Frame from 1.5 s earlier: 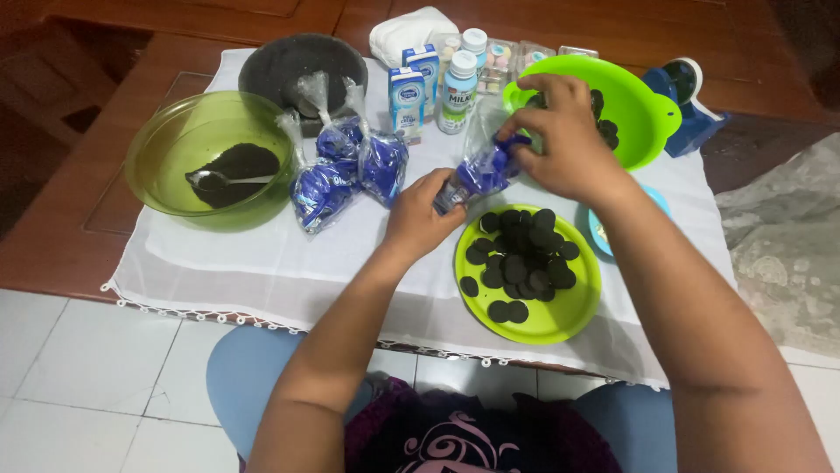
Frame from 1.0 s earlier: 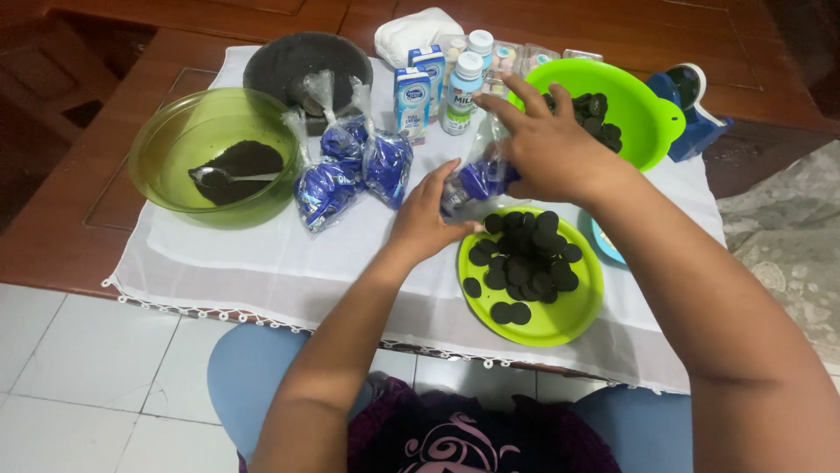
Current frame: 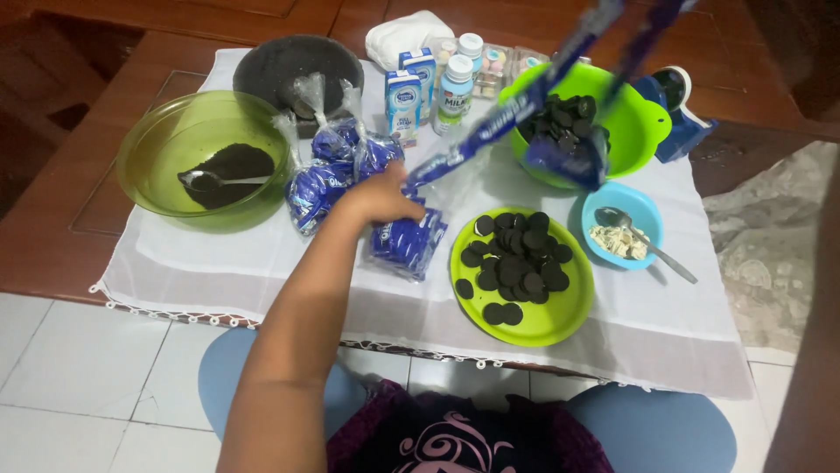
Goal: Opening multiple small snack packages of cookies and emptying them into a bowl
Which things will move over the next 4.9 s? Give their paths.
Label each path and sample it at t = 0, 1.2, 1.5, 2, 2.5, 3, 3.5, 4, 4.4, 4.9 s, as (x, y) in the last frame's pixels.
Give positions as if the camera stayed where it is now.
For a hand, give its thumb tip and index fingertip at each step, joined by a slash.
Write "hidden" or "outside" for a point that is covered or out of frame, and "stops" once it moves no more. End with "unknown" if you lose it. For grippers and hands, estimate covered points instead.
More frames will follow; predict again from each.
clear plastic bag: (417, 230) (398, 217) stops
strip of blue cookie packets: (551, 81) (596, 98) (556, 197) (468, 199) (478, 194) (488, 198) (488, 202) (473, 203) (469, 203) (460, 218)
left hand: (428, 230)/(407, 188) (458, 174)/(466, 134) (451, 215)/(462, 178) (525, 221)/(521, 147) (518, 215)/(512, 159) (519, 215)/(508, 169) (493, 214)/(493, 193) (489, 207)/(478, 176) (486, 223)/(481, 187) (456, 236)/(472, 198)
right hand: (644, 23)/(657, 4) (795, 17)/(729, 26) (705, 82)/(649, 74) (474, 206)/(504, 133) (579, 107)/(568, 118) (604, 110)/(577, 122) (559, 121)/(550, 128) (579, 113)/(550, 127) (473, 236)/(493, 188) (532, 222)/(538, 204)

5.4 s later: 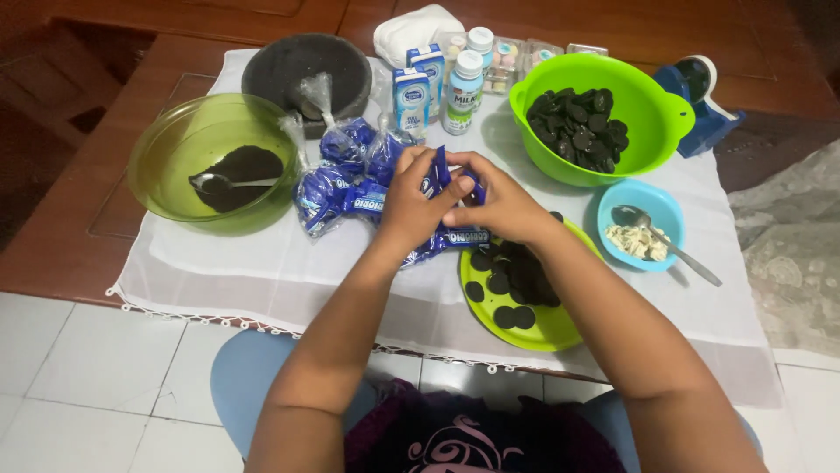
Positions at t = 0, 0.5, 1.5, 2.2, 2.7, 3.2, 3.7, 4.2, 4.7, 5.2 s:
strip of blue cookie packets: (440, 197) (430, 210) (484, 183) (453, 182) (443, 183) (487, 162) (493, 187) (487, 206) (437, 253) (419, 206)
left hand: (468, 181)/(448, 166) (429, 159)/(416, 140) (492, 206)/(488, 189) (478, 195)/(465, 177) (446, 166)/(448, 148) (480, 180)/(454, 136) (496, 205)/(488, 192) (477, 245)/(493, 210) (440, 286)/(447, 273) (418, 158)/(415, 160)
right hand: (444, 220)/(444, 154) (448, 172)/(459, 137) (552, 100)/(571, 102) (475, 151)/(489, 136) (467, 193)/(438, 164) (546, 135)/(488, 127) (568, 122)/(528, 113) (525, 125)/(520, 137) (497, 121)/(506, 135) (448, 155)/(449, 151)

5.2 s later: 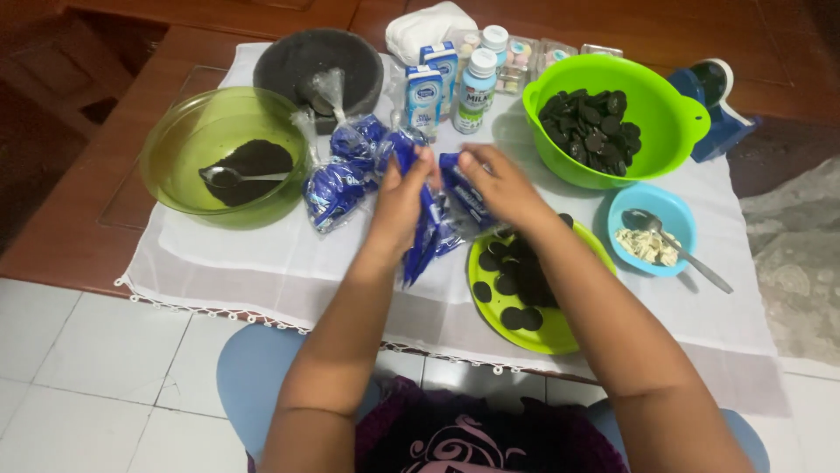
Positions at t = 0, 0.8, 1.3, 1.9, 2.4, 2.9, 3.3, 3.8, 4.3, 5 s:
clear plastic bag: (444, 230) (444, 230) (444, 230) (443, 224) (413, 222) (401, 166) (473, 156) (510, 129) hidden (526, 142)
strip of blue cookie packets: (430, 204) (523, 195) (485, 174) (487, 172) (487, 157) (482, 159) (489, 131) stops
strip of blue cookie packets: (418, 207) (418, 207) (418, 207) (443, 224) (411, 222) (377, 200) (453, 176) (488, 147) hidden (488, 160)
left hand: (432, 155)/(428, 157) (515, 254)/(506, 231) (481, 166)/(446, 147) (457, 272)/(439, 196) (415, 250)/(406, 218) (366, 242)/(354, 210) (435, 232)/(418, 196) (462, 213)/(443, 181) (473, 184)/(511, 176) (412, 165)/(393, 151)
right hand: (462, 153)/(462, 149) (539, 135)/(534, 150) (488, 157)/(508, 140) (457, 205)/(462, 163) (472, 181)/(471, 149) (480, 143)/(485, 133) (519, 126)/(523, 100) (534, 85)/(545, 90) (552, 42)/(564, 40) (607, 167)/(585, 149)

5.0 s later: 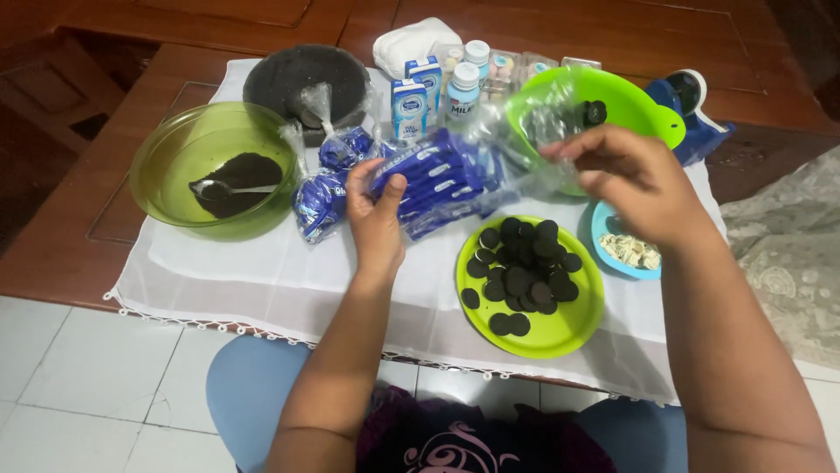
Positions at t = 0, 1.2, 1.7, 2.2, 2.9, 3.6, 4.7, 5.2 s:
clear plastic bag: (472, 164) (472, 192) (477, 205) (479, 178) (464, 177) (425, 197) (353, 253) (333, 293)
strip of blue cookie packets: (437, 181) (443, 201) (450, 208) (462, 180) (441, 179) (427, 193) (546, 115) (516, 107)
left hand: (398, 178)/(380, 165) (385, 167)/(396, 157) (402, 168)/(421, 157) (427, 191)/(429, 190) (380, 187)/(387, 191) (340, 214)/(327, 196) (295, 278)/(282, 260) (427, 259)/(396, 216)
right hand: (585, 177)/(563, 161) (517, 204)/(508, 192) (491, 231)/(486, 175) (490, 185)/(499, 134) (513, 182)/(501, 155) (499, 171)/(497, 158) (652, 56)/(646, 47) unknown

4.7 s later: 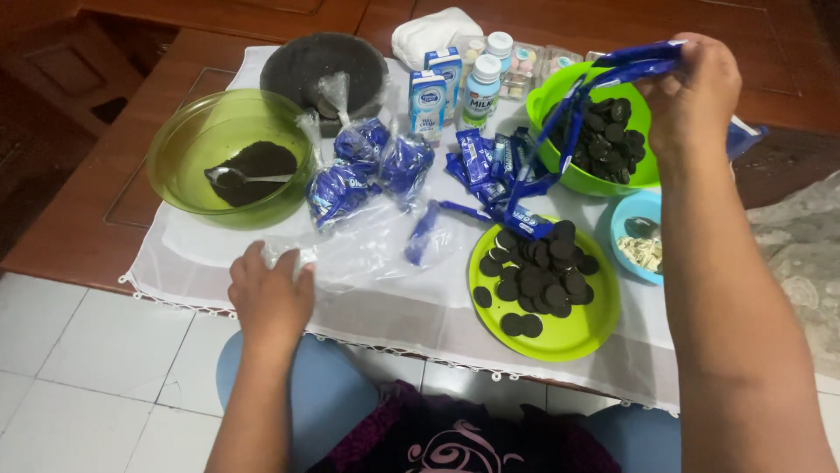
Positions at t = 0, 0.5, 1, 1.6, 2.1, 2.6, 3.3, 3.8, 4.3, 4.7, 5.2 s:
clear plastic bag: (367, 247) (423, 297) stops
strip of blue cookie packets: (571, 112) (542, 102) (508, 92) (542, 63) (499, 122) (489, 213) (434, 247) (442, 247) (437, 247) (409, 239) (409, 230)
left hand: (308, 269)/(296, 251) (443, 255)/(412, 211) (509, 129)/(504, 130) (507, 41)/(486, 3) (407, 133)/(426, 101) (498, 247)/(462, 135) (494, 219)/(494, 192) (492, 221)/(512, 203) (497, 224)/(495, 170) (495, 221)/(508, 173) (496, 232)/(504, 237)

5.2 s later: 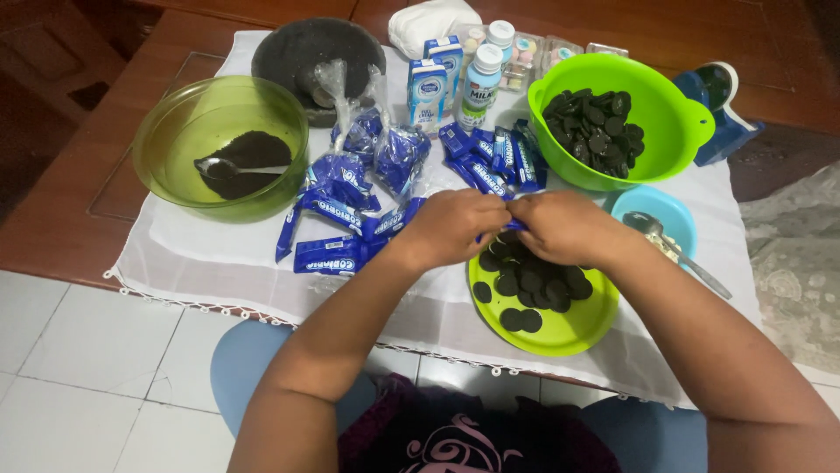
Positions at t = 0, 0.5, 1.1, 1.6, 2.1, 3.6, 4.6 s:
strip of blue cookie packets: (407, 221) (401, 223) (426, 219) (411, 219) (459, 197) (422, 231) (524, 168)
left hand: (496, 223)/(504, 228) (498, 216)/(502, 223) (479, 148)/(480, 134) (505, 182)/(487, 156) (496, 227)/(479, 159) (467, 188)/(457, 170) (503, 224)/(497, 178)
right hand: (519, 233)/(515, 218) (523, 213)/(522, 210) (514, 144)/(509, 134) (510, 159)/(464, 141) (507, 133)/(508, 132) (507, 115)/(519, 116) (554, 109)/(537, 115)

